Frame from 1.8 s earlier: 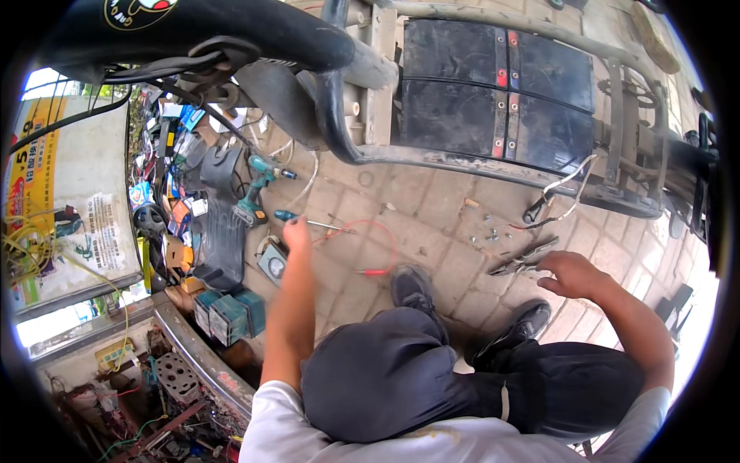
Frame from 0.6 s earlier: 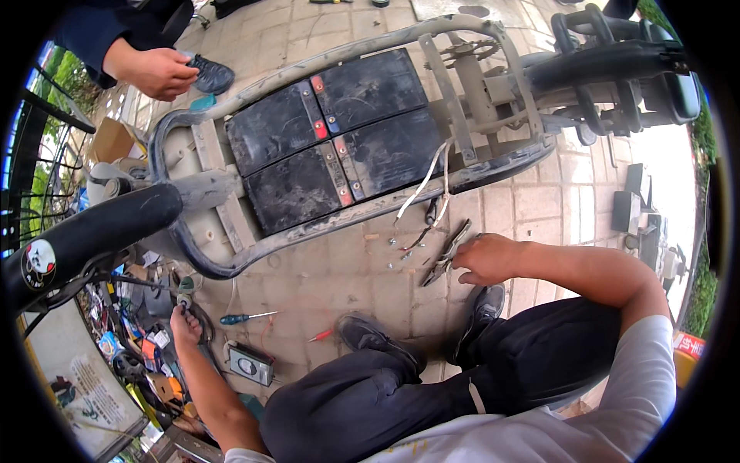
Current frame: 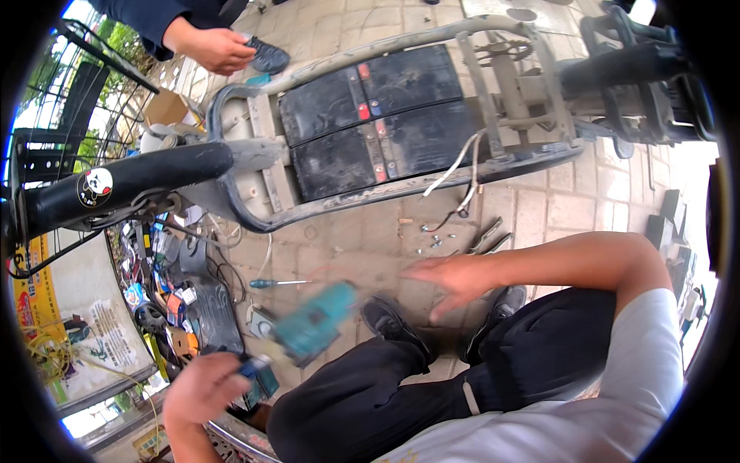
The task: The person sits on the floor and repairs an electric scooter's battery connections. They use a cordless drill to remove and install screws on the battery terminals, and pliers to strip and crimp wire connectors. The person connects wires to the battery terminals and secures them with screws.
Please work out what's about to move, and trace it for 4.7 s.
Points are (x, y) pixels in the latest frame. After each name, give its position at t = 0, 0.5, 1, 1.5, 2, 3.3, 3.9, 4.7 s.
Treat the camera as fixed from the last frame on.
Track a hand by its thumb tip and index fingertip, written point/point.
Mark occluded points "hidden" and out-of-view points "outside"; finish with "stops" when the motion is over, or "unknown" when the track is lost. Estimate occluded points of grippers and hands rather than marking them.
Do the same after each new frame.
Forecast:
teal cordless drill: (310, 324) (492, 298) (553, 257) (535, 267) (528, 281) (528, 289) (530, 286) (533, 283)
small silver terminal screw: hidden hidden hidden (386, 226) (398, 240) hidden (400, 235) (411, 239)
left hand: (250, 386)/(233, 382) (397, 273)/(385, 260) (410, 192)/(409, 197) (384, 226)/(396, 213) (387, 235)/(399, 229) (388, 229)/(390, 227) (385, 228)/(401, 230) (398, 233)/(408, 231)
right hand: (434, 316)/(400, 277) (504, 320)/(484, 285) (535, 287)/(532, 267) (518, 297)/(520, 280) (519, 312)/(513, 287) (521, 303)/(513, 281) stops

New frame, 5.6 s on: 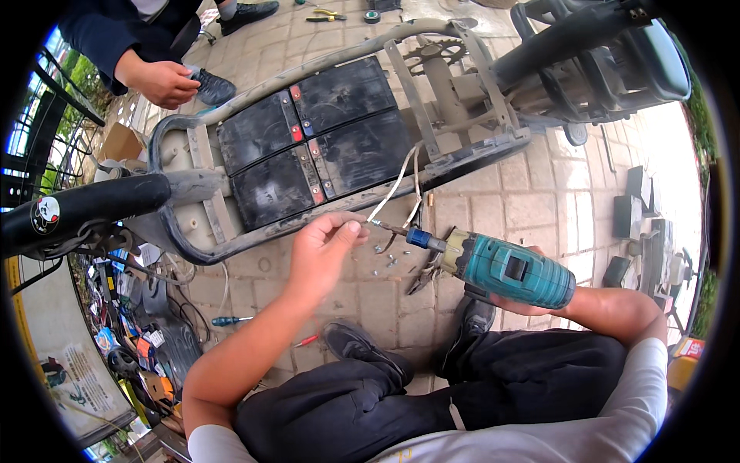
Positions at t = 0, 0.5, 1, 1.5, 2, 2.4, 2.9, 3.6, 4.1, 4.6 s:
teal cordless drill: (509, 270) (500, 278) (525, 264) (522, 249) (544, 240) (549, 251) (538, 240) (558, 279) stops
pliers with taped black handles: (428, 272) (428, 272) (428, 272) (428, 272) (428, 272) (428, 272) (428, 272) (452, 274) (646, 327) hidden
left hand: (356, 226)/(361, 218) (354, 222)/(359, 217) (363, 218)/(368, 204) (386, 242)/(394, 230) (368, 247)/(372, 231) (374, 236)/(375, 231) (352, 199)/(367, 186) (356, 174)/(359, 174) (365, 171)/(363, 175) (364, 161)/(368, 169)
right hand: (491, 295)/(490, 283) (484, 297)/(483, 281) (502, 298)/(490, 280) (513, 293)/(502, 286) (543, 275)/(534, 261) (540, 267)/(536, 263) (531, 259)/(537, 255) (445, 266)/(434, 256) (475, 303)/(483, 284) (465, 265)/(466, 245)

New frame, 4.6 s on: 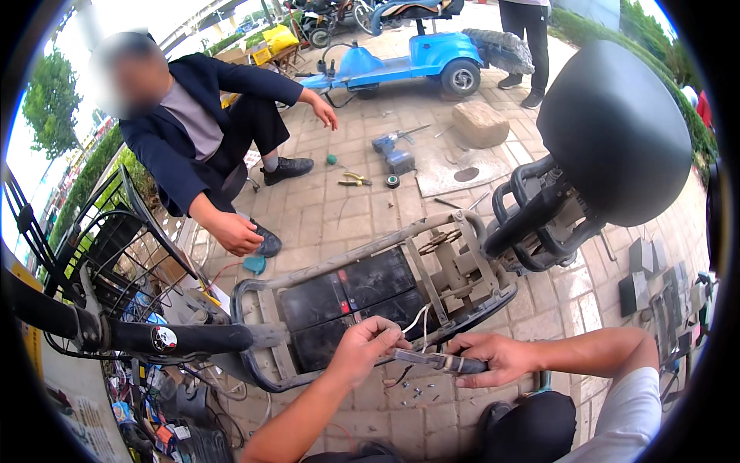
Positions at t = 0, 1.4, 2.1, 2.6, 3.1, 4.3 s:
pliers with taped black handles: (442, 362) (475, 344) (475, 343) (476, 341) (479, 339) (484, 334)
left hand: (394, 330)/(397, 334) (419, 342)/(422, 331) (421, 342)/(424, 331) (422, 341)/(425, 329) (455, 343)/(421, 343) (436, 337)/(437, 331)
right hand: (462, 389)/(463, 376) (491, 365)/(498, 353) (495, 363)/(502, 352) stops

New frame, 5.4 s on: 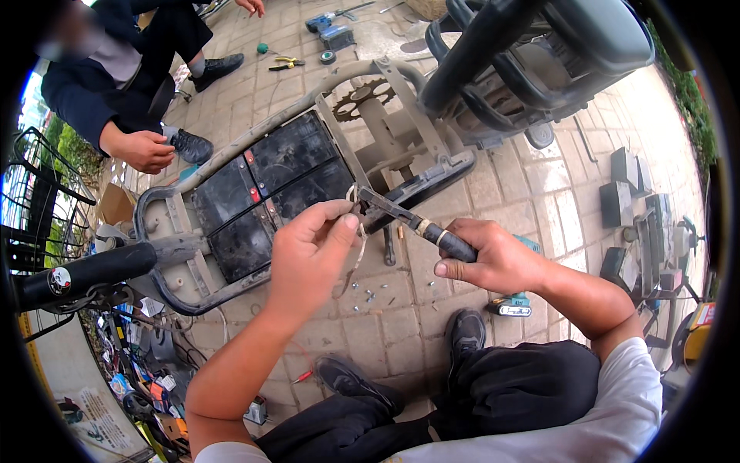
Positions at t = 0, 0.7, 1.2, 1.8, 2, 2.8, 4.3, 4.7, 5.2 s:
pliers with taped black handles: (417, 223) (437, 223) (426, 227) (425, 229) (426, 230) (416, 224) (439, 227) (439, 224) (443, 204)
small silver terminal screw: (356, 208) (366, 205) hidden hidden hidden hidden (374, 218) (371, 215) hidden
left hand: (350, 218)/(353, 209) (359, 215)/(358, 214) (339, 207)/(344, 206) (330, 193)/(345, 197) (333, 189)/(343, 185) (327, 202)/(327, 189) (362, 227)/(370, 212) (377, 230)/(372, 219) (379, 220)/(341, 233)
right hand: (438, 273)/(453, 259) (468, 261)/(481, 244) (451, 264)/(465, 246) (453, 271)/(464, 254) (452, 271)/(465, 254) (456, 266)/(467, 246) (500, 247)/(501, 242) (499, 246)/(500, 240) (477, 245)/(493, 237)

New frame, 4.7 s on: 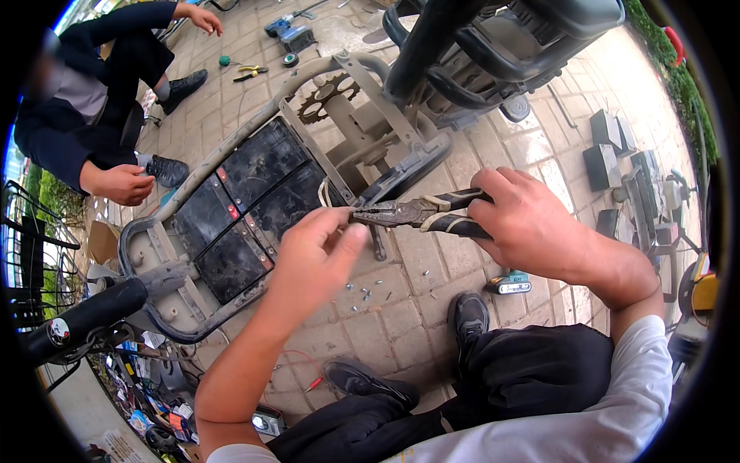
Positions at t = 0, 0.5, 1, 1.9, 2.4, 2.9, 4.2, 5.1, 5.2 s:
pliers with taped black handles: (423, 214) (425, 193) (395, 209) (364, 234) (363, 194) (371, 175) (455, 242) (444, 262) (444, 262)
small silver terminal screw: (351, 215) hidden hidden hidden hidden (377, 236) hidden (315, 242) (298, 242)
left hand: (360, 230)/(354, 219) (360, 220)/(324, 238) (314, 221)/(312, 220) (370, 275)/(364, 269) (374, 261)/(374, 248) (374, 256)/(373, 246) (300, 252)/(309, 250) (275, 252)/(274, 240) (274, 251)/(274, 240)
right hand: (488, 228)/(489, 222) (465, 230)/(481, 219) (427, 253)/(434, 234) (388, 283)/(388, 256) (392, 244)/(391, 226) (387, 239)/(389, 231) (471, 263)/(478, 252) (337, 256)/(329, 242) (321, 248)/(314, 237)

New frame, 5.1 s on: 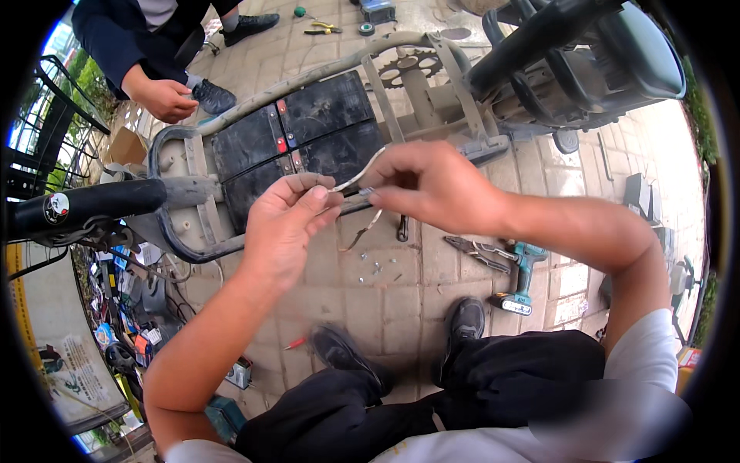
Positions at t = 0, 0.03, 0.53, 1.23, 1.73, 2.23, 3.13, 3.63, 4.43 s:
small silver terminal screw: (365, 192) (349, 187) (330, 180) (330, 176) (332, 181) (319, 180) (312, 179) (309, 172) (318, 175)
left hand: (320, 191)/(321, 181) (319, 191)/(320, 180) (323, 190)/(318, 172) (328, 186)/(327, 167) (328, 189)/(328, 176) (320, 191)/(318, 175) (312, 185)/(313, 173) (298, 172)/(312, 170) (313, 184)/(313, 172)
right hand: (384, 211)/(379, 196) (370, 198)/(366, 187) (337, 188)/(338, 181) (339, 180)/(333, 172) (337, 184)/(339, 171) (325, 180)/(329, 170) (332, 185)/(324, 172) (331, 180)/(322, 168) (332, 182)/(329, 165)

